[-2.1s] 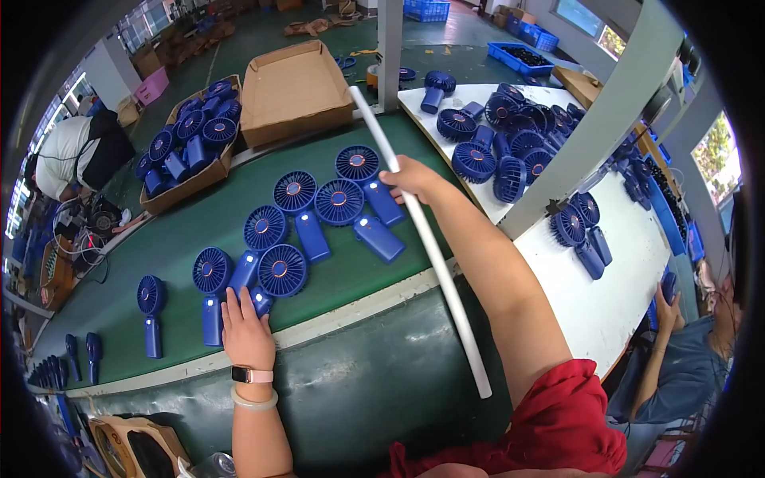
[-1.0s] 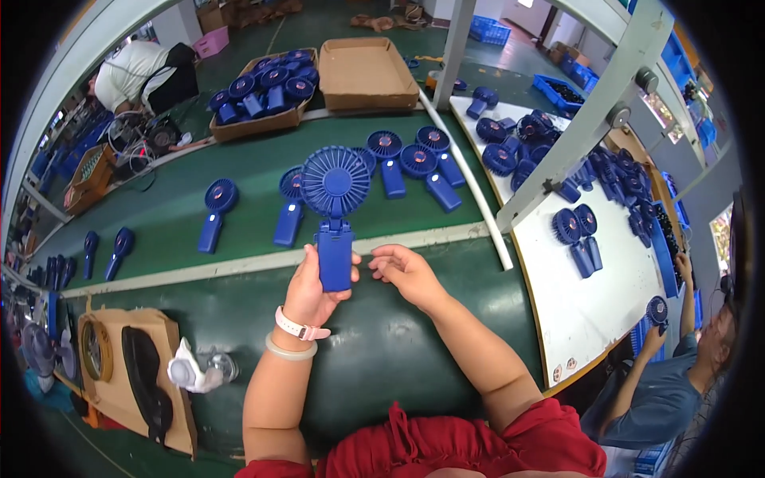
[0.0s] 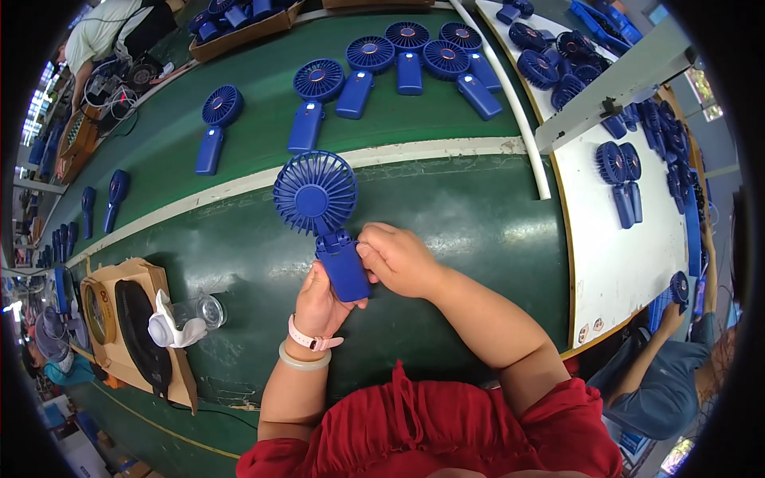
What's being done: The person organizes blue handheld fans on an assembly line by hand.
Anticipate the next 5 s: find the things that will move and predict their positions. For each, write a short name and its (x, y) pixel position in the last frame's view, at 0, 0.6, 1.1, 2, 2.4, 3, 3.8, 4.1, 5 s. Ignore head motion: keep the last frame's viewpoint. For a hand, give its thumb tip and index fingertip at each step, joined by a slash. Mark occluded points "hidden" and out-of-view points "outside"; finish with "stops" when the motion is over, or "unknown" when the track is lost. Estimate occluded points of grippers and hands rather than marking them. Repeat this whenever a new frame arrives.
blue handheld fan: (327, 227) (335, 229) (357, 225) (359, 217) (377, 218) (357, 243) (323, 236) (300, 236) (307, 236)
left hand: (311, 259)/(355, 248) (317, 255)/(354, 243) (336, 257)/(368, 241) (338, 252)/(367, 235) (351, 263)/(372, 233) (368, 272)/(369, 240) (335, 258)/(333, 231) (318, 256)/(313, 230) (319, 257)/(316, 230)
right hand: (358, 249)/(367, 255) (370, 234)/(369, 236) (381, 236)/(384, 238) (402, 192)/(403, 205) (405, 192)/(403, 206) (408, 199)/(399, 181) (402, 207)/(396, 197) (394, 208)/(387, 199) (398, 208)/(389, 204)

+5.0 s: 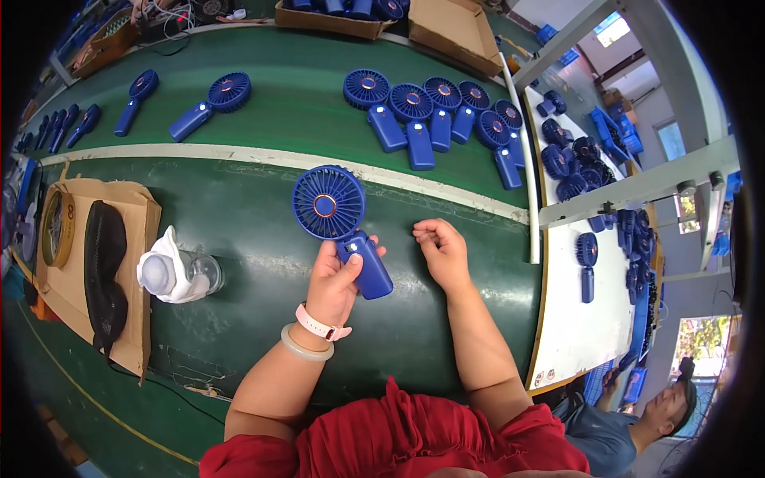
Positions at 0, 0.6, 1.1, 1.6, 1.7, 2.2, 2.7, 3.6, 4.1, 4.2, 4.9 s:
blue handheld fan: (344, 232) (332, 214) (311, 222) (322, 222) (326, 225) (307, 226) (308, 229) (311, 228) (314, 222) (319, 223) (324, 227)
blue handheld fan: (375, 108) (371, 105) (376, 154) (407, 184) (408, 184) (406, 196) (403, 200) (405, 201) (347, 208) (354, 211) (365, 215)
blue handheld fan: (415, 123) (415, 123) (415, 123) (415, 123) (415, 123) (415, 123) (415, 123) (415, 123) (417, 127) (417, 126) (427, 201)
left hand: (359, 254)/(355, 229) (370, 254)/(352, 228) (357, 250)/(350, 232) (356, 272)/(353, 255) (357, 274)/(352, 257) (335, 265)/(342, 232) (340, 269)/(340, 228) (331, 264)/(350, 225) (327, 258)/(340, 230) (328, 259)/(343, 233) (328, 279)/(352, 232)
right hand: (420, 236)/(414, 229) (383, 134)/(396, 117) (415, 181)/(377, 178) (442, 209)/(396, 208) (446, 207)/(395, 209) (402, 225)/(398, 206) (394, 230)/(392, 209) (386, 232)/(392, 206) (414, 160)/(434, 132) (414, 157)/(441, 128) (419, 246)/(414, 213)

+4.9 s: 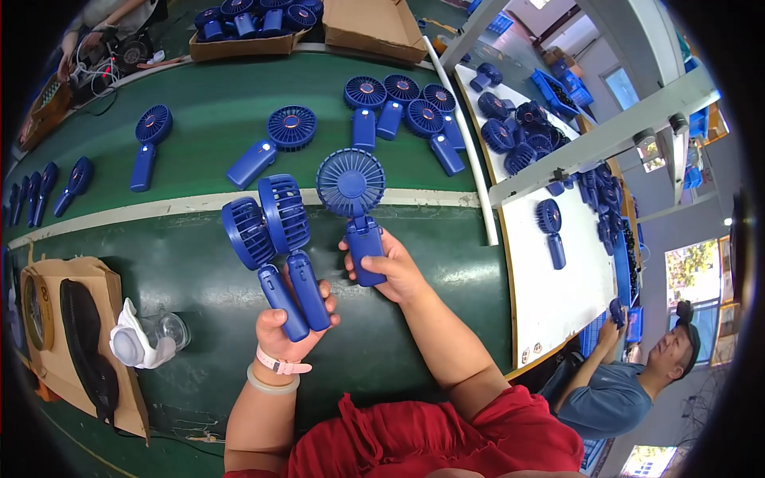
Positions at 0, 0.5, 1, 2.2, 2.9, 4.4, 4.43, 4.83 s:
blue handheld fan: (263, 265) (267, 267) (270, 271) (274, 272) (337, 235) (536, 271) (539, 269) (543, 249)
blue handheld fan: (294, 249) (300, 252) (304, 251) (303, 247) (351, 246) (549, 261) (551, 260) (559, 244)
blue handheld fan: (359, 215) (364, 220) (379, 209) (365, 229) (363, 281) (560, 258) (563, 258) (574, 251)
left hand: (279, 315)/(293, 263) (284, 318)/(294, 263) (306, 322)/(299, 259) (321, 316)/(305, 263) (364, 333)/(334, 271) (335, 293)/(352, 293) (336, 293)/(352, 293) (350, 303)/(344, 270)
right hand: (363, 260)/(353, 225) (369, 249)/(349, 231) (398, 229)/(364, 222) (357, 256)/(354, 233) (351, 319)/(325, 262) (528, 286)/(553, 267) (530, 283)/(555, 264) (466, 207)/(474, 191)

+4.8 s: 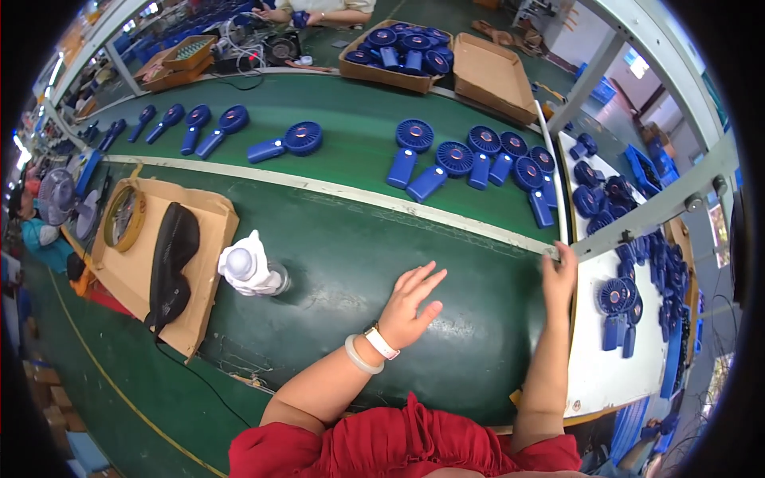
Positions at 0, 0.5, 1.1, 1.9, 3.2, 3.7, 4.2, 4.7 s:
blue handheld fan: (409, 152) (409, 152) (393, 145) (375, 243) (369, 230) (357, 214) (358, 216) (361, 234)
blue handheld fan: (441, 170) (441, 170) (441, 170) (478, 218) (478, 219) (475, 222) (503, 219) (478, 218)
left hand: (440, 303)/(444, 275) (437, 264)/(418, 207) (420, 197)/(401, 168) (419, 275)/(428, 264) (421, 271)/(397, 236) (374, 233)/(386, 221) (403, 258)/(386, 223) (407, 257)/(391, 223)
right hand: (549, 259)/(559, 245) (462, 235)/(462, 228) (452, 239)/(450, 231) (471, 223)/(462, 217) (469, 232)/(461, 225) (470, 248)/(449, 235) (478, 234)/(477, 218) (458, 240)/(452, 229)

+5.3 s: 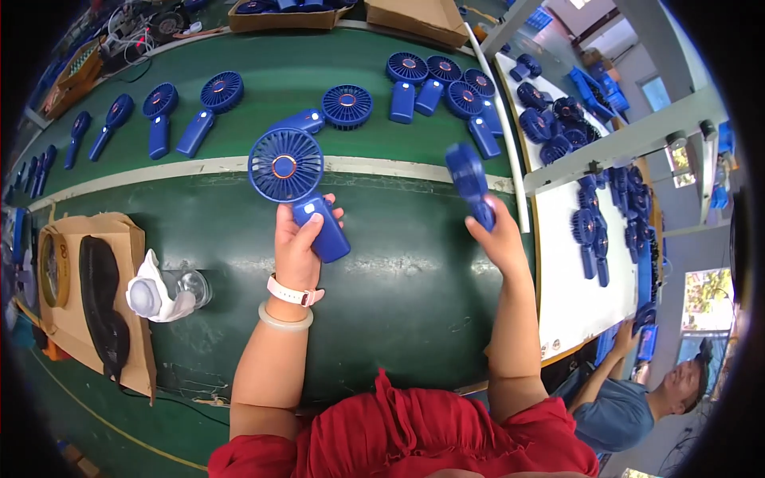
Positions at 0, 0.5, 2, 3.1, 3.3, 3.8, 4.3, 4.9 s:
blue handheld fan: (299, 194) (305, 186) (289, 197) (294, 200) (294, 200) (293, 200) (297, 199) (281, 201)
blue handheld fan: (471, 188) (492, 239) (376, 161) (372, 174) (370, 176) (371, 175) (373, 171) (307, 177)
blue handheld fan: (326, 115) (326, 115) (326, 115) (326, 115) (326, 115) (326, 115) (326, 115) (391, 105)
left hand: (315, 211)/(308, 188) (323, 206)/(311, 178) (329, 233)/(324, 215) (330, 245)/(326, 200) (331, 244)/(326, 200) (330, 244)/(325, 200) (331, 242)/(326, 197) (304, 237)/(308, 195)
right hand: (471, 221)/(484, 198) (363, 374)/(339, 359) (412, 173)/(366, 171) (369, 203)/(364, 183) (369, 204)/(364, 185) (368, 205)/(365, 185) (367, 199)/(367, 176) (367, 138)/(380, 124)

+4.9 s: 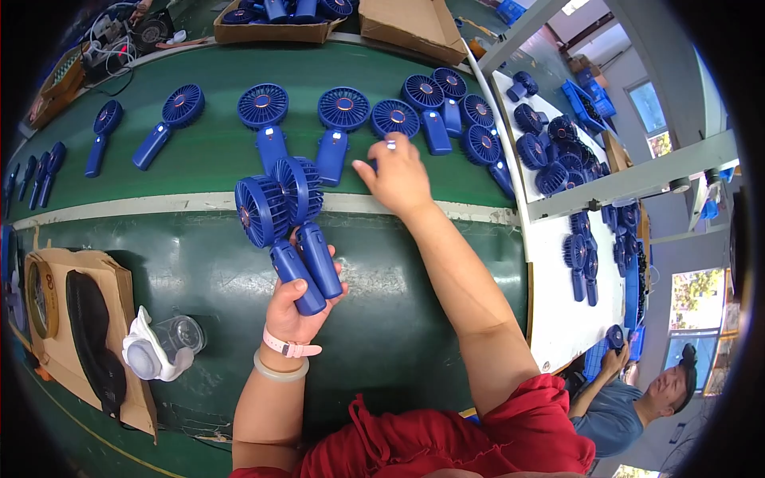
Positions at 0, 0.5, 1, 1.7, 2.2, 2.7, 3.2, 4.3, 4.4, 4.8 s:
blue handheld fan: (275, 243) (277, 242) (290, 248) (296, 250) (301, 251) (314, 256) (364, 224) (559, 295) (563, 295) (586, 284)
blue handheld fan: (306, 223) (311, 225) (329, 230) (337, 234) (343, 237) (355, 236) (396, 235) (573, 290) (576, 291) (599, 287)
blue handheld fan: (393, 137) (393, 211) (403, 208) (397, 223) (394, 223) (394, 222) (430, 253) (584, 288) (587, 291) (607, 296)
left hand: (303, 284)/(303, 233) (301, 285)/(302, 230) (309, 304)/(315, 235) unknown
right hand: (362, 166)/(376, 150) (423, 236)/(381, 217) (421, 222)/(383, 216) (380, 248)/(379, 218) (380, 249)/(376, 223) (381, 246)/(377, 220) (434, 269)/(365, 235) (549, 307)/(568, 297) (555, 303)/(573, 296) (485, 177)/(496, 152)

